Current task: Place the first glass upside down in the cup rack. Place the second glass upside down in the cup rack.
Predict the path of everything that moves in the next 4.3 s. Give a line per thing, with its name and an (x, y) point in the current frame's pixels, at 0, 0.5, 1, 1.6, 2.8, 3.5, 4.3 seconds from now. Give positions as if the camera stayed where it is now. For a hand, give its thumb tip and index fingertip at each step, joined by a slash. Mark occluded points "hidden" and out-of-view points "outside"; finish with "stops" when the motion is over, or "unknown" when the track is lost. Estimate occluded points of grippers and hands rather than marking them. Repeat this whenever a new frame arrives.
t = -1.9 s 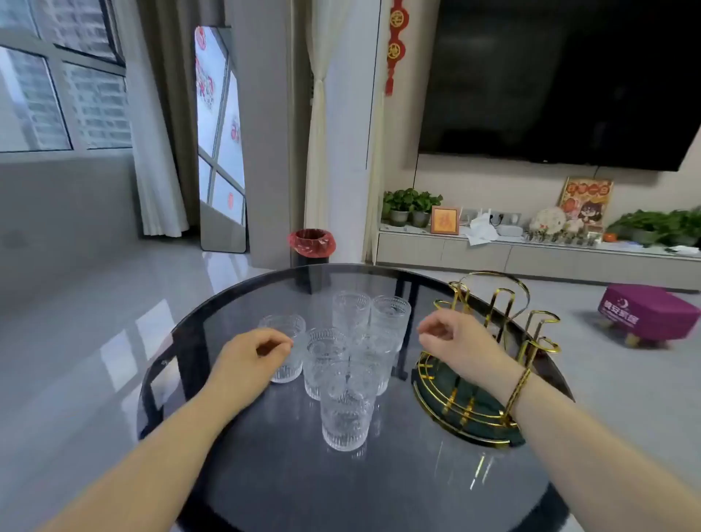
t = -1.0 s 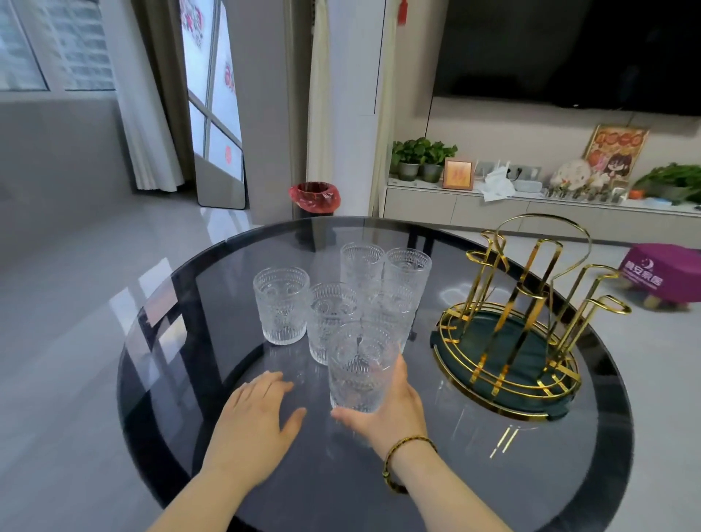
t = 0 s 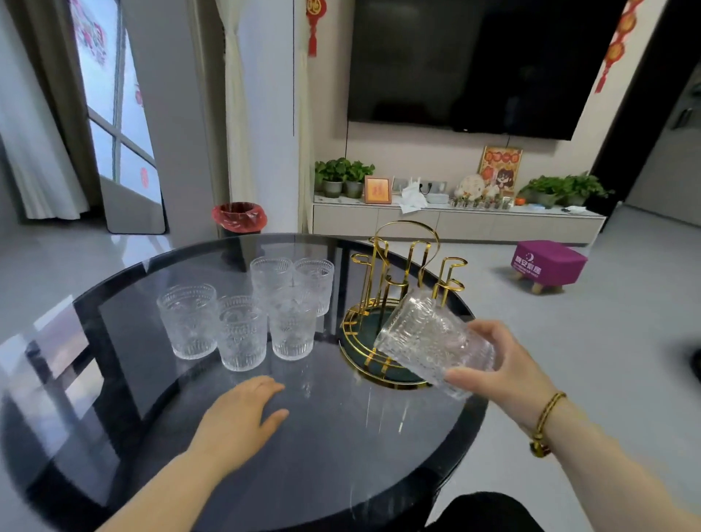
clear ribbed glass: (434, 343) (529, 291) (491, 240) (446, 276) (453, 284) stops
left hand: (288, 401)/(286, 373) (322, 383)/(317, 363) (318, 385)/(314, 367) (318, 384)/(315, 367) (318, 381)/(316, 362) (231, 398)/(232, 376) (240, 396)/(238, 376)
right hand: (433, 378)/(457, 326) (534, 276)/(554, 251) (478, 227)/(517, 194) (433, 277)/(447, 244) (445, 266)/(455, 245) (288, 354)/(320, 299) (270, 340)/(316, 313)

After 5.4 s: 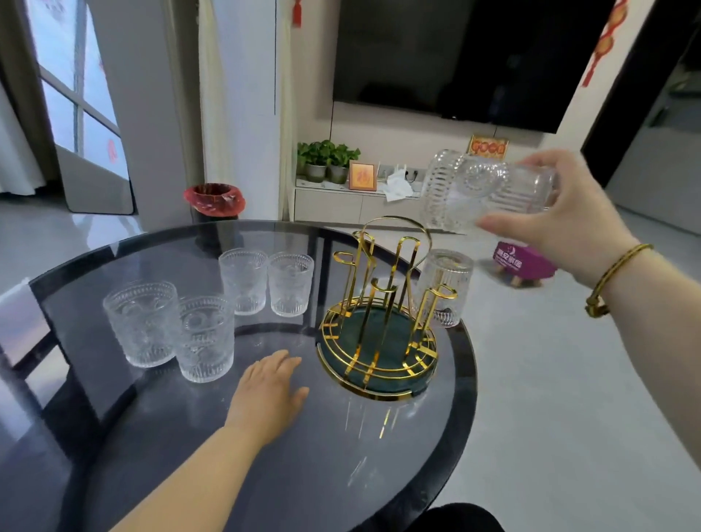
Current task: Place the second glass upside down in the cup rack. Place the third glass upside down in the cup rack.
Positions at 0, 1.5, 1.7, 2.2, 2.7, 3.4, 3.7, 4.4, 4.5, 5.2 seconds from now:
clear ribbed glass: (487, 194) (397, 260) (398, 262) (399, 263) (399, 261) stops
clear ribbed glass: (204, 338) (204, 338) (204, 338) (204, 338) (204, 338) (204, 338) (204, 338) (203, 332) (202, 333) (286, 276)
left hand: (307, 380)/(300, 348) (311, 378)/(304, 354) (311, 379)/(305, 354) (311, 376)/(305, 352) (310, 374)/(304, 351) (192, 426)/(190, 398) (178, 414)/(164, 377) (177, 417)/(165, 381) (176, 418)/(165, 383) (202, 420)/(189, 384)
right hand: (470, 221)/(509, 161) (388, 262)/(395, 222) (388, 262)/(396, 227) (392, 259)/(401, 228) (397, 247)/(414, 216) (281, 328)/(288, 302) (203, 397)/(258, 329) (178, 367)/(225, 329) (184, 370)/(220, 331) (298, 312)/(317, 237)

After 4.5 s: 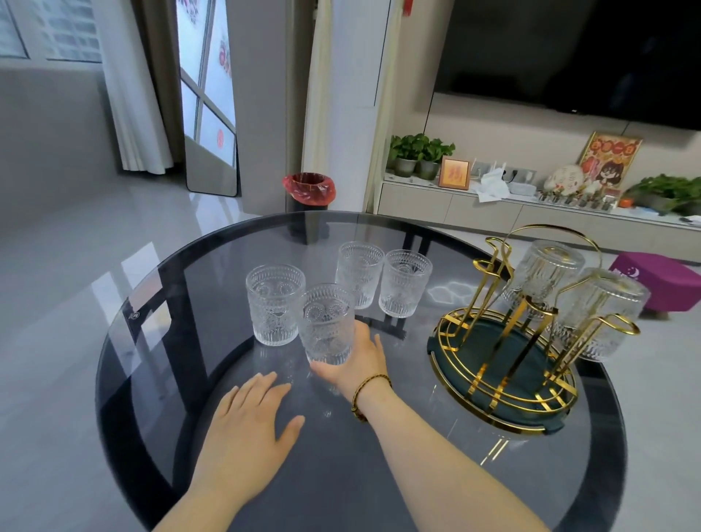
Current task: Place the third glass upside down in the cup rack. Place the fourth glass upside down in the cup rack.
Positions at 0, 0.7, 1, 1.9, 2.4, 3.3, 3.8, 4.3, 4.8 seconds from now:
clear ribbed glass: (328, 325) (477, 291) (582, 218) (523, 200) (494, 240) (487, 258) (488, 256) (484, 271) (484, 271)
left hand: (303, 405)/(291, 367) (328, 413)/(313, 373) (376, 390)/(364, 351) (403, 433)/(393, 388) (394, 416)/(386, 379) (399, 379)/(388, 370) (395, 397)/(387, 372) (401, 374)/(394, 350) (289, 438)/(291, 402)
right hand: (308, 358)/(338, 324) (470, 329)/(496, 246) (566, 242)/(601, 162) (518, 193)/(539, 150) (491, 235)/(486, 206) (495, 259)/(473, 227) (497, 250)/(475, 223) (534, 214)/(521, 193) (390, 279)/(385, 250)

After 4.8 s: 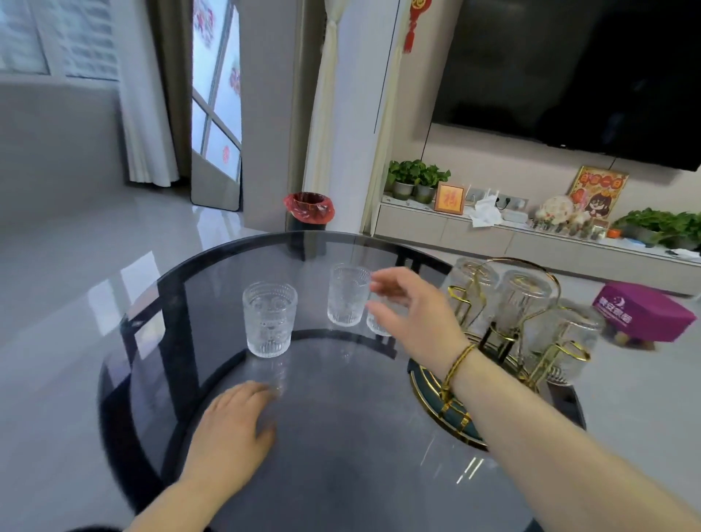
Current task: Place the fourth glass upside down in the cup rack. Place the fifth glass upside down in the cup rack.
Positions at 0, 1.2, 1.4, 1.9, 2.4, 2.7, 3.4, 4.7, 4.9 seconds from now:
clear ribbed glass: (269, 319) (283, 320) (322, 311) (442, 266) (486, 256) (467, 283) (444, 315) (439, 320) (439, 318)
left hand: (267, 449)/(271, 415) (232, 406)/(230, 381) (234, 406)/(232, 380) (304, 407)/(297, 376) (318, 408)/(312, 381) (318, 407)/(312, 379) (319, 410)/(314, 384) (318, 409)/(314, 382) (317, 402)/(313, 376)
right hand: (363, 305)/(359, 279) (261, 344)/(298, 309) (302, 337)/(337, 296) (432, 291)/(465, 236) (476, 263)/(491, 201) (449, 291)/(465, 224) (427, 313)/(442, 262) (424, 293)/(442, 249) (400, 293)/(402, 264)

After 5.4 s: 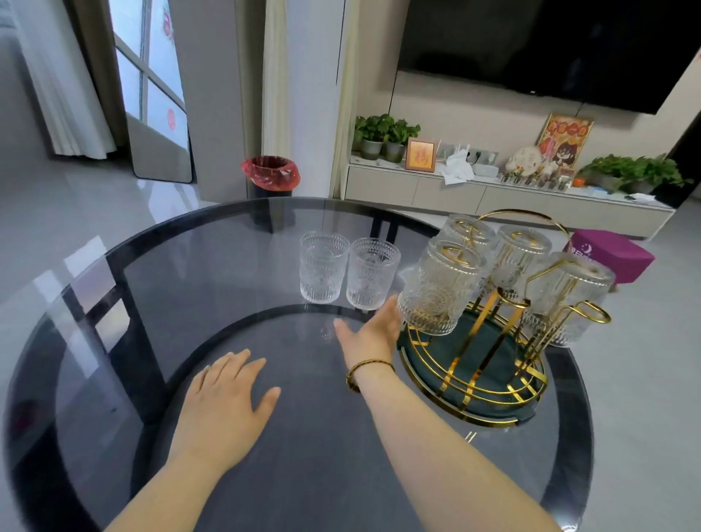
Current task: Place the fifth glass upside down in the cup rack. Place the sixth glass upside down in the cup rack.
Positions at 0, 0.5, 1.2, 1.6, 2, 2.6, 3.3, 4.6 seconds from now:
clear ribbed glass: (371, 273) (372, 269) (360, 301) (396, 342) (554, 369) (579, 279) (503, 325) (502, 329)
left hand: (278, 375)/(264, 342) (279, 377)/(265, 344) (278, 377)/(264, 347) (271, 400)/(270, 374) (345, 399)/(341, 367) (354, 403)/(348, 376) (353, 402)/(349, 375) (311, 379)/(304, 349)
right hand: (335, 316)/(394, 291) (344, 284)/(406, 268) (329, 318)/(383, 297) (361, 375)/(423, 301) (531, 397)/(584, 308) (555, 280)/(583, 185) (478, 323)/(493, 255) (425, 290)/(432, 257)

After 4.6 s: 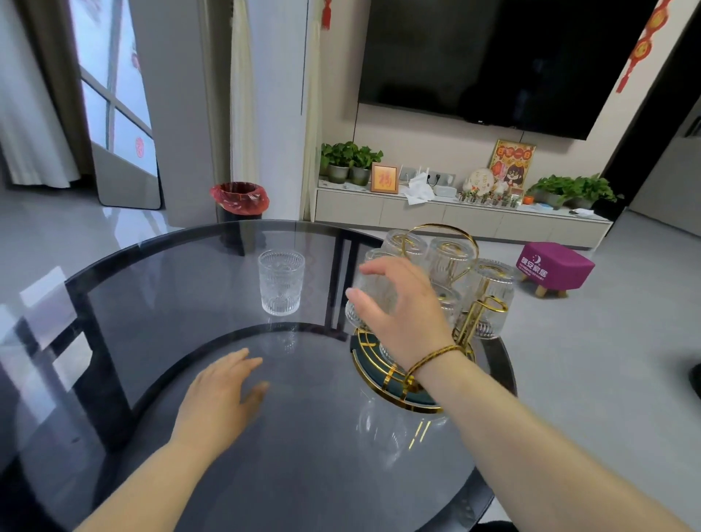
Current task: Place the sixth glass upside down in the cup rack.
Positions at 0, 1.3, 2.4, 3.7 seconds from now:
clear ribbed glass: (282, 282) (269, 291) (550, 313) (477, 326)
left hand: (263, 380)/(258, 353) (226, 368)/(208, 341) (317, 410)/(306, 377) (316, 408)/(307, 377)
right hand: (344, 288)/(353, 262) (252, 316)/(282, 291) (562, 357)/(581, 284) (460, 316)/(472, 272)

